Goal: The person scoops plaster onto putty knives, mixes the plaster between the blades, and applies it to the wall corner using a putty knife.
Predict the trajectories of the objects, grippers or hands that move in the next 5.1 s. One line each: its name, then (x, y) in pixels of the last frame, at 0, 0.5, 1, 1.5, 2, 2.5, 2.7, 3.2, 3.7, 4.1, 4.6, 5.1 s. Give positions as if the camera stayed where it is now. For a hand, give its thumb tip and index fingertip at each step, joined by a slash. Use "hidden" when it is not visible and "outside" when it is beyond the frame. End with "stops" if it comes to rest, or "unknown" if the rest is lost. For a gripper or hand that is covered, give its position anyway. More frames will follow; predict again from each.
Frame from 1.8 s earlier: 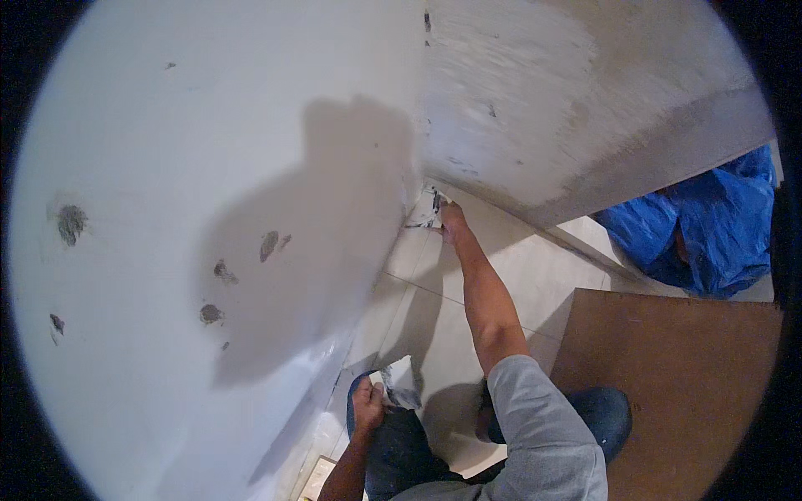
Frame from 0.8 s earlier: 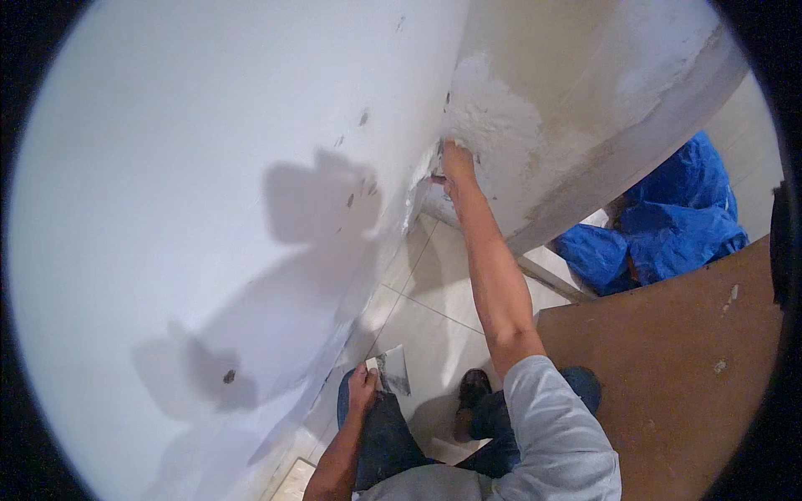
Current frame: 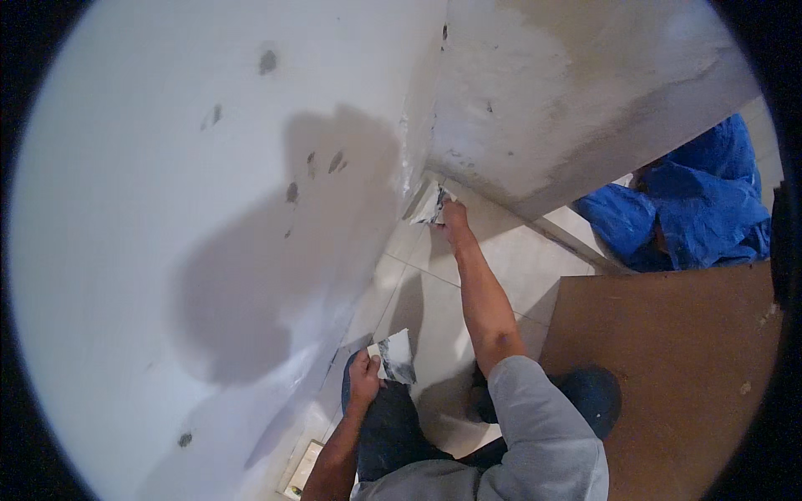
wide putty knife: (432, 205) (419, 198) (435, 108) outside (470, 42) (459, 55) (451, 84) (455, 118) (476, 1) outside (328, 45) (447, 184)
wide putty knife: (393, 357) (394, 358) (399, 349) (395, 348) (396, 350) (397, 350) (390, 352) (402, 349) (400, 345) (402, 341) (389, 348) (395, 351)
right hand: (447, 191)/(444, 194) (427, 183)/(420, 188) (455, 84)/(436, 92) outside (475, 60)/(478, 50) (448, 60)/(451, 62) (461, 95)/(457, 95) (462, 99)/(451, 102) outside outside/(500, 1) (348, 109)/(370, 51) (460, 173)/(452, 174)

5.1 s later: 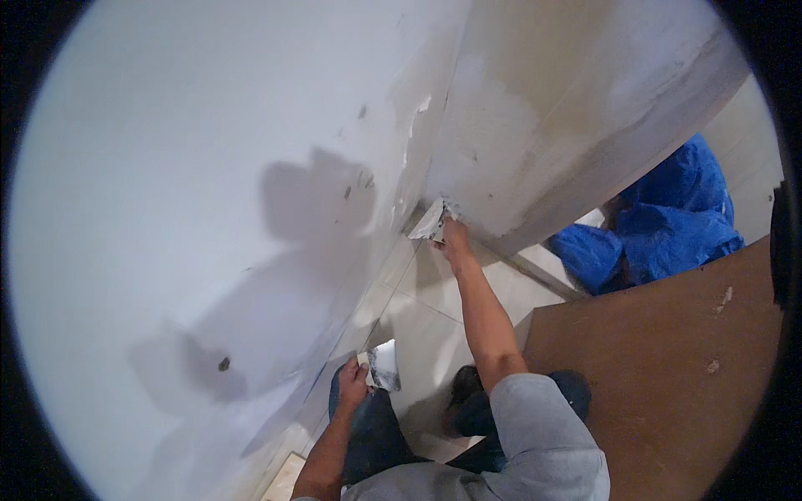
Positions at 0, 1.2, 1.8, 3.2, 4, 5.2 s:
wide putty knife: (435, 220) (438, 217) (413, 234) (433, 96) (398, 263) (414, 240)
right hand: (446, 212)/(439, 213) (450, 214)/(442, 217) (418, 224)/(412, 229) (471, 85)/(446, 88) (400, 254)/(400, 260) (411, 233)/(409, 237)

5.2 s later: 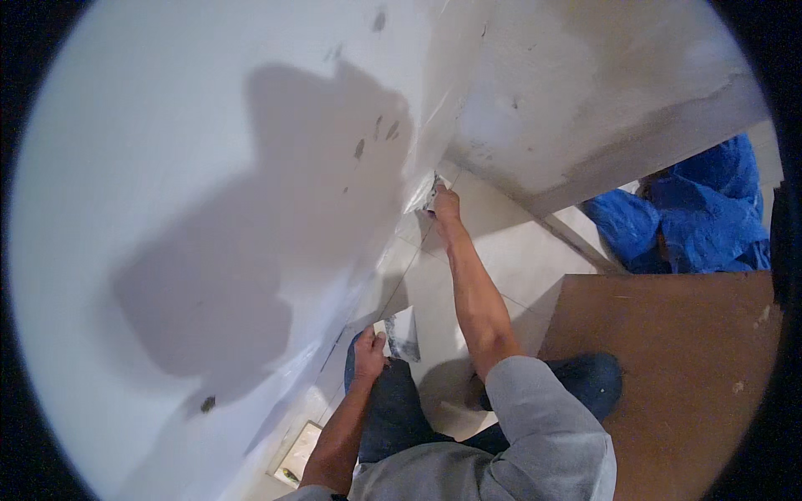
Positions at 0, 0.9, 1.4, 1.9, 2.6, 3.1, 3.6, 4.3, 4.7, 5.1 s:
wide putty knife: (430, 194) (456, 165) (432, 203) (447, 129) outside (436, 215) (424, 216) outside (453, 177) (408, 229)
right hand: (426, 186)/(425, 190) (455, 185)/(450, 182) (437, 201)/(435, 205) (463, 119)/(449, 128) outside/(504, 19) (451, 208)/(442, 210) (433, 203)/(431, 207) outside/(455, 2) (471, 185)/(456, 191) (420, 221)/(418, 229)

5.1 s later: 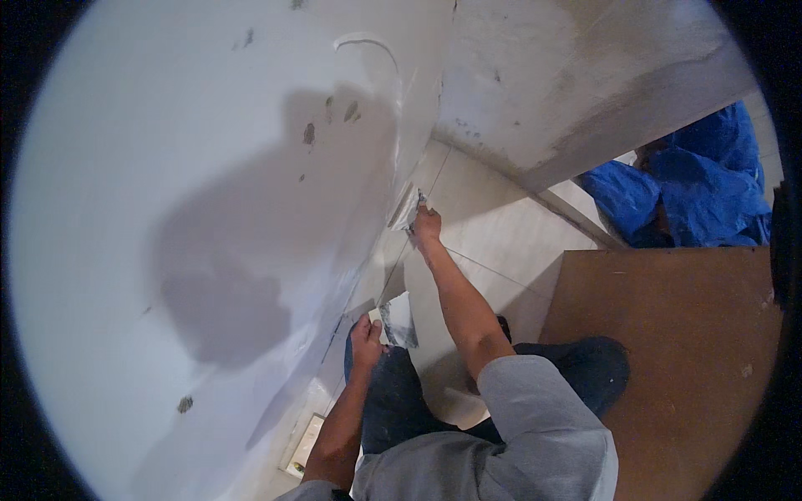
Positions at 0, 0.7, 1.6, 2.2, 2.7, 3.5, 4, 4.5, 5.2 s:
wide putty knife: (409, 209) (418, 144) (437, 186) (401, 212) (411, 221) (400, 92) (397, 227) (399, 233) (408, 230)
right hand: (420, 201)/(419, 209) (428, 141)/(415, 148) (451, 187)/(438, 192) (395, 207)/(401, 214) (403, 223)/(402, 232) (392, 125)/(400, 112) (398, 241)/(394, 224) (403, 227)/(401, 234) (406, 229)/(406, 236)

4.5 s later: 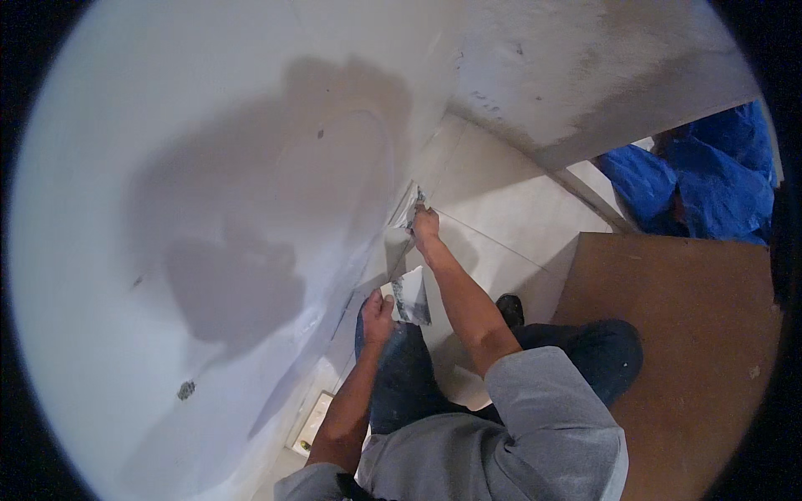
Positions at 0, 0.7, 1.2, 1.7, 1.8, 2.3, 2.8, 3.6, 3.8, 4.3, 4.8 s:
wide putty knife: (410, 208) (419, 205) (418, 165) (155, 335) (226, 375) (395, 471) (411, 469) (490, 346) (494, 382) (460, 368) (469, 362)
wide putty knife: (407, 297) (411, 296) (412, 289) (399, 314) (399, 310) (374, 348) (378, 356) (364, 369) (334, 384) (408, 415) (405, 365)
left hand: (388, 298)/(390, 295) (391, 297)/(392, 291) (393, 291)/(391, 286) (386, 296)/(386, 284) (380, 302)/(380, 286) (353, 371)/(372, 352) (361, 377)/(374, 360) (333, 383)/(339, 365) (310, 406)/(308, 384) (374, 426)/(364, 420) (384, 373)/(383, 381)
right hand: (414, 201)/(412, 208) (416, 204)/(417, 211) (429, 156)/(410, 157) (241, 361)/(173, 360) (287, 389)/(232, 387) (413, 466)/(394, 483) (428, 456)/(412, 484) (518, 357)/(498, 349) (532, 385)/(512, 365) (497, 368)/(475, 354) (505, 367)/(482, 350)

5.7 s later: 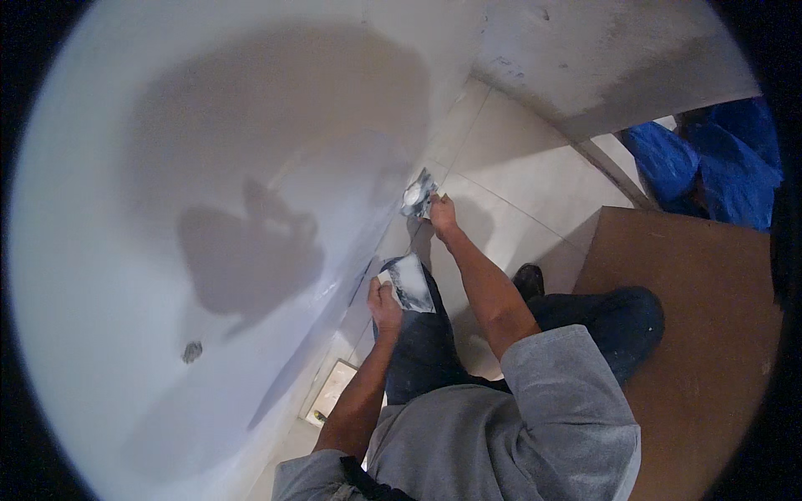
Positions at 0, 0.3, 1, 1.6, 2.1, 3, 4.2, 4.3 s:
wide putty knife: (420, 197) (390, 199) (338, 185) (424, 205) (421, 213) (224, 134) (412, 236) (413, 236)
wide putty knife: (409, 284) (393, 295) (410, 316) (406, 295) (407, 289) (409, 297) (363, 366) (365, 367)
left hand: (384, 284)/(387, 285) (377, 293)/(377, 294) (388, 309)/(389, 308) (386, 293)/(388, 292) (388, 289)/(389, 291) (386, 293)/(387, 291) (340, 368)/(345, 357) (340, 369)/(345, 356)
right hand: (428, 192)/(427, 194) (400, 186)/(396, 193) (307, 220)/(332, 193) (433, 199)/(429, 203) (423, 203)/(422, 206) (225, 161)/(236, 162) (418, 223)/(418, 228) (416, 224)/(418, 229)

